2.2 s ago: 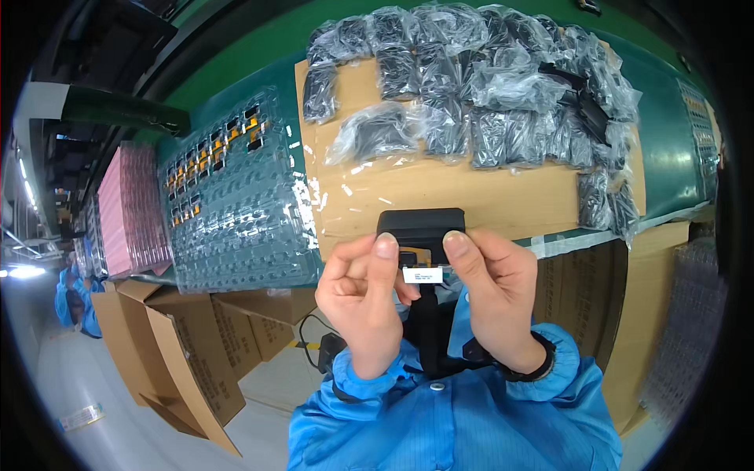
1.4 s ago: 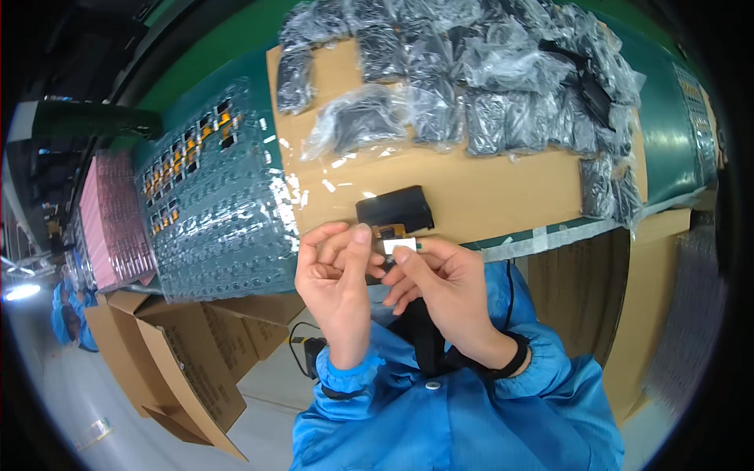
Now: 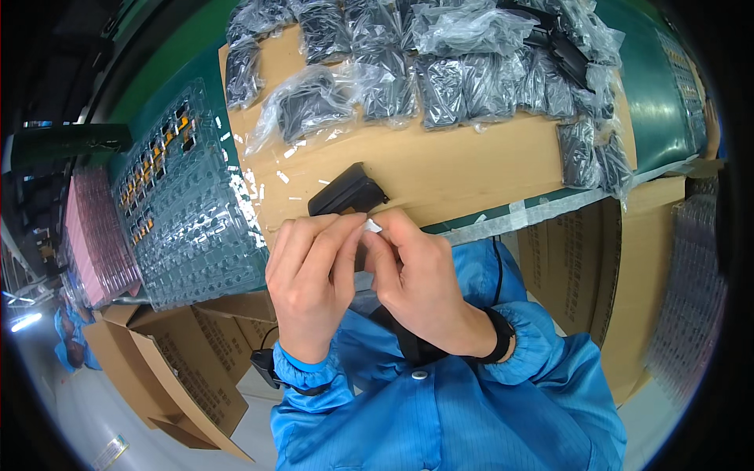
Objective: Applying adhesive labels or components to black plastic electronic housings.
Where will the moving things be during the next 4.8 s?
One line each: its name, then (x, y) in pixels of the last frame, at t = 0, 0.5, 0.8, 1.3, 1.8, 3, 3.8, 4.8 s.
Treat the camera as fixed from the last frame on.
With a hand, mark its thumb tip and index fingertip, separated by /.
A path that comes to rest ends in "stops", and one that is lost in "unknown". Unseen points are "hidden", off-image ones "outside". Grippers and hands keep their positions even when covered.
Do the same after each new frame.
black plastic housing: (348, 194) (346, 193) (345, 192) (346, 196) (345, 186) (338, 216) (324, 223) outside
small white display with orange flex cable: (370, 224) (367, 222) (370, 222) (359, 222) (359, 210) (347, 258) (329, 250) outside
left hand: (353, 231)/(354, 218) (345, 230)/(347, 219) (350, 224)/(352, 217) (310, 236)/(308, 234) (326, 225)/(306, 200) (329, 244)/(318, 207) (338, 242)/(305, 216) (326, 225)/(290, 196)
right hand: (370, 239)/(376, 236) (369, 238)/(376, 242) (366, 236)/(371, 235) (362, 238)/(374, 245) (408, 226)/(376, 224) (403, 259)/(395, 248) (416, 229)/(419, 207) outside

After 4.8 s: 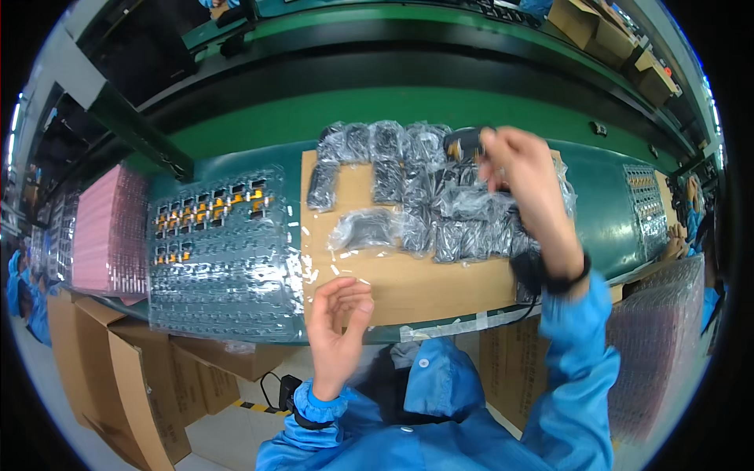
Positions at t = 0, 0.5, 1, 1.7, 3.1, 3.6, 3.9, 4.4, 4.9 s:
black plastic housing: (468, 144) (506, 135) stops
black plastic housing: (519, 192) (519, 192) (523, 185) (400, 279) (382, 273) stops
small white display with orange flex cable: (467, 152) (509, 135) stops
small white display with orange flex cable: (257, 208) (257, 208) (257, 208) (263, 205) (395, 337) (381, 340) (383, 342) (390, 350) (413, 340)
left hand: (371, 305)/(350, 280) (286, 306)/(283, 300) (266, 248)/(264, 241) (262, 209)/(251, 216) (380, 350)/(375, 340) (379, 353)/(373, 342) (378, 355)/(375, 344) (379, 352)/(377, 343) (363, 298)/(345, 280)
right hand: (482, 140)/(481, 161) (494, 79)/(491, 86) (525, 188)/(519, 181) (396, 305)/(398, 289) (404, 331)/(388, 329) (392, 341)/(385, 336) (391, 341)/(386, 334) (394, 339)/(388, 337) (415, 325)/(406, 323)

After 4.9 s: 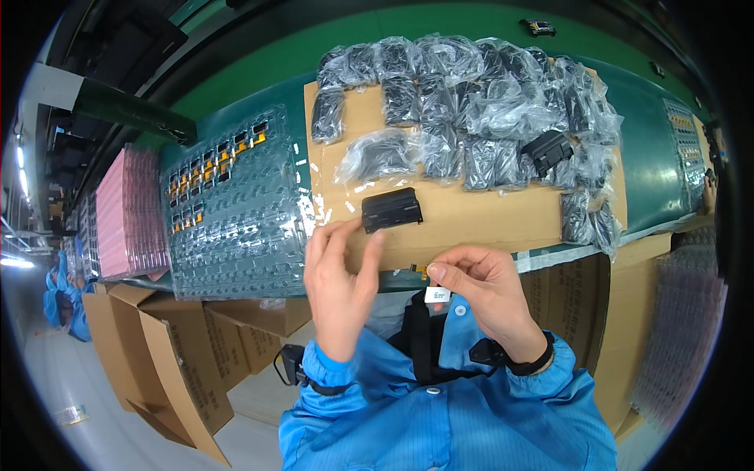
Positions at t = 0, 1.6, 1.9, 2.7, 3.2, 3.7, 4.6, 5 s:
black plastic housing: (391, 210) (418, 237) (432, 244) (428, 245) (420, 246) (420, 251) (415, 252) (395, 233)
small white display with orange flex cable: (435, 288) (411, 263) (418, 270) (428, 276) (421, 279) (418, 286) (416, 284) (396, 253)
left hand: (376, 240)/(354, 222) (388, 262)/(380, 247) (399, 275)/(392, 258) (388, 261)/(392, 248) (390, 255)/(385, 248) (382, 264)/(379, 255) (380, 260)/(354, 249) (364, 237)/(345, 239)
right hand: (437, 270)/(427, 267) (441, 250)/(454, 235) (423, 275)/(420, 248) (445, 248)/(426, 256) (440, 253)/(422, 258) (439, 257)/(423, 262) (430, 260)/(419, 270) (403, 270)/(396, 265)

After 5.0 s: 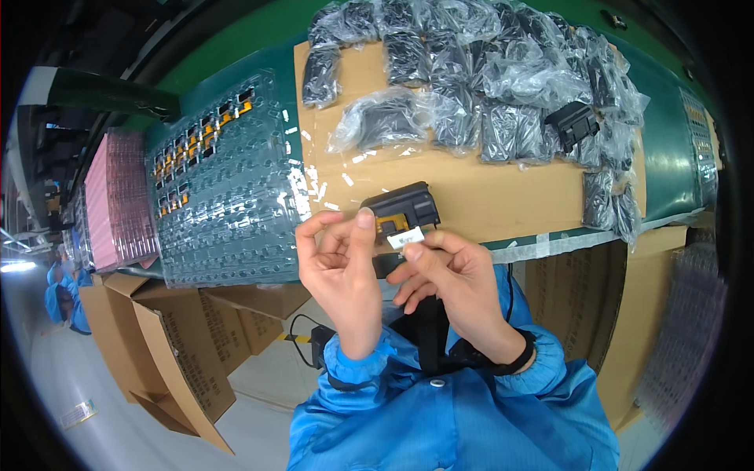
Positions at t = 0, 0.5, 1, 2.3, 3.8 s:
black plastic housing: (401, 210) (406, 215) (404, 201) (406, 198) (442, 223)
small white display with orange flex cable: (403, 233) (404, 234) (408, 226) (414, 225) (435, 250)
left hand: (364, 214)/(343, 217) (364, 212)/(353, 221) (390, 231)/(379, 226) (390, 249)/(394, 230) (406, 226)/(409, 206)
right hand: (410, 253)/(401, 246) (410, 253)/(399, 254) (410, 236)/(400, 239) (406, 238)/(403, 241) (444, 259)/(451, 244)

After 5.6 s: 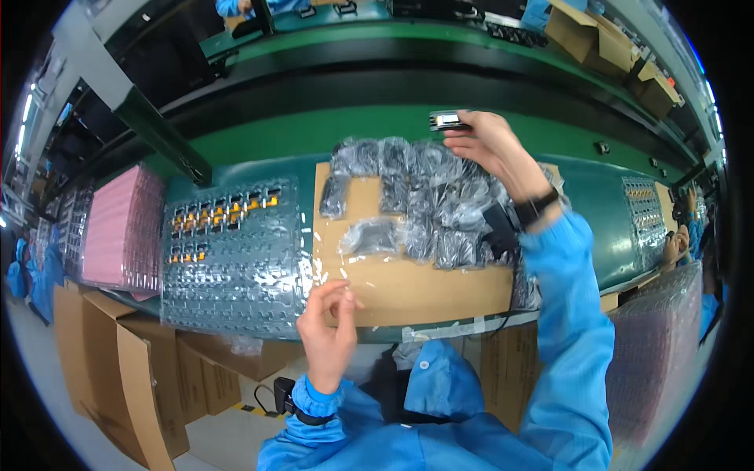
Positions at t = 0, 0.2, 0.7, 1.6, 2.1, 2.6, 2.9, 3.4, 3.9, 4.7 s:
black plastic housing: (451, 120) (432, 120) (450, 128) (450, 128) (450, 128) (450, 128) (450, 128) (450, 128) hidden hidden
black plastic housing: (501, 239) (501, 239) (507, 239) (407, 291) (384, 303) (378, 286) (385, 284) stops
small white display with orange flex cable: (447, 119) (430, 120) (453, 127) (453, 127) (453, 127) (453, 127) (453, 127) hidden hidden hidden
small white display with orange flex cable: (254, 200) (254, 200) (254, 200) (256, 196) (282, 268) (313, 307) (373, 346) (401, 358) (394, 351) (415, 344)
left hand: (352, 297)/(341, 284) (337, 309)/(330, 296) (217, 230)/(215, 216) (252, 189)/(244, 190) (277, 266)/(272, 263) (310, 312)/(304, 306) (354, 354)/(355, 348) (382, 363)/(382, 351) (381, 349)/(382, 342) (362, 305)/(346, 287)
right hand: (458, 122)/(450, 133) (459, 104)/(460, 110) (504, 259)/(513, 236) (426, 315)/(424, 278) (398, 300)/(407, 288) (396, 288)/(398, 290) (412, 316)/(415, 323) (399, 346)/(395, 348) (393, 335)/(386, 336) (418, 329)/(412, 331)

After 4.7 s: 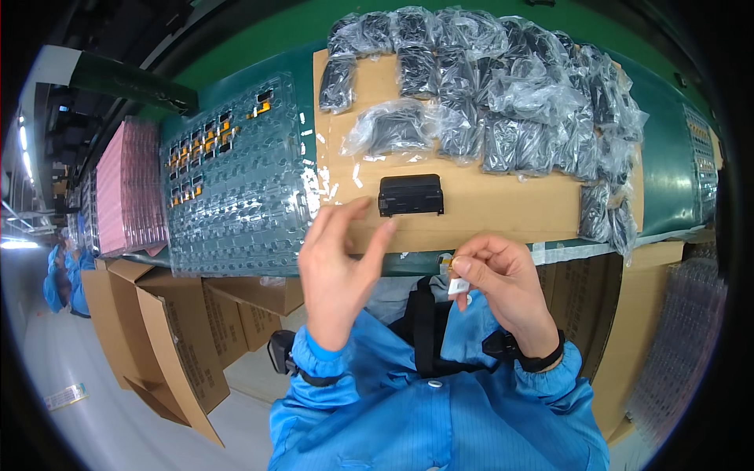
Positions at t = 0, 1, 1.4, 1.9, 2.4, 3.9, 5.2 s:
black plastic housing: (410, 195) (450, 222) (448, 227) (442, 232) (456, 235) (426, 237) (412, 202)
small white display with orange flex cable: (456, 279) (456, 264) (449, 267) (436, 255) (448, 255) (425, 270) (414, 230)
left hand: (386, 223)/(363, 201) (428, 255)/(430, 228) (433, 259)/(429, 233) (409, 255)/(413, 238) (422, 262)/(432, 245) (395, 246)/(395, 232) (396, 234)/(388, 225)
right hand: (461, 259)/(453, 261) (453, 245)/(449, 249) (448, 250)/(447, 252) (438, 256)/(447, 229) (440, 258)/(444, 233) (457, 246)/(446, 242) (418, 239)/(408, 243)

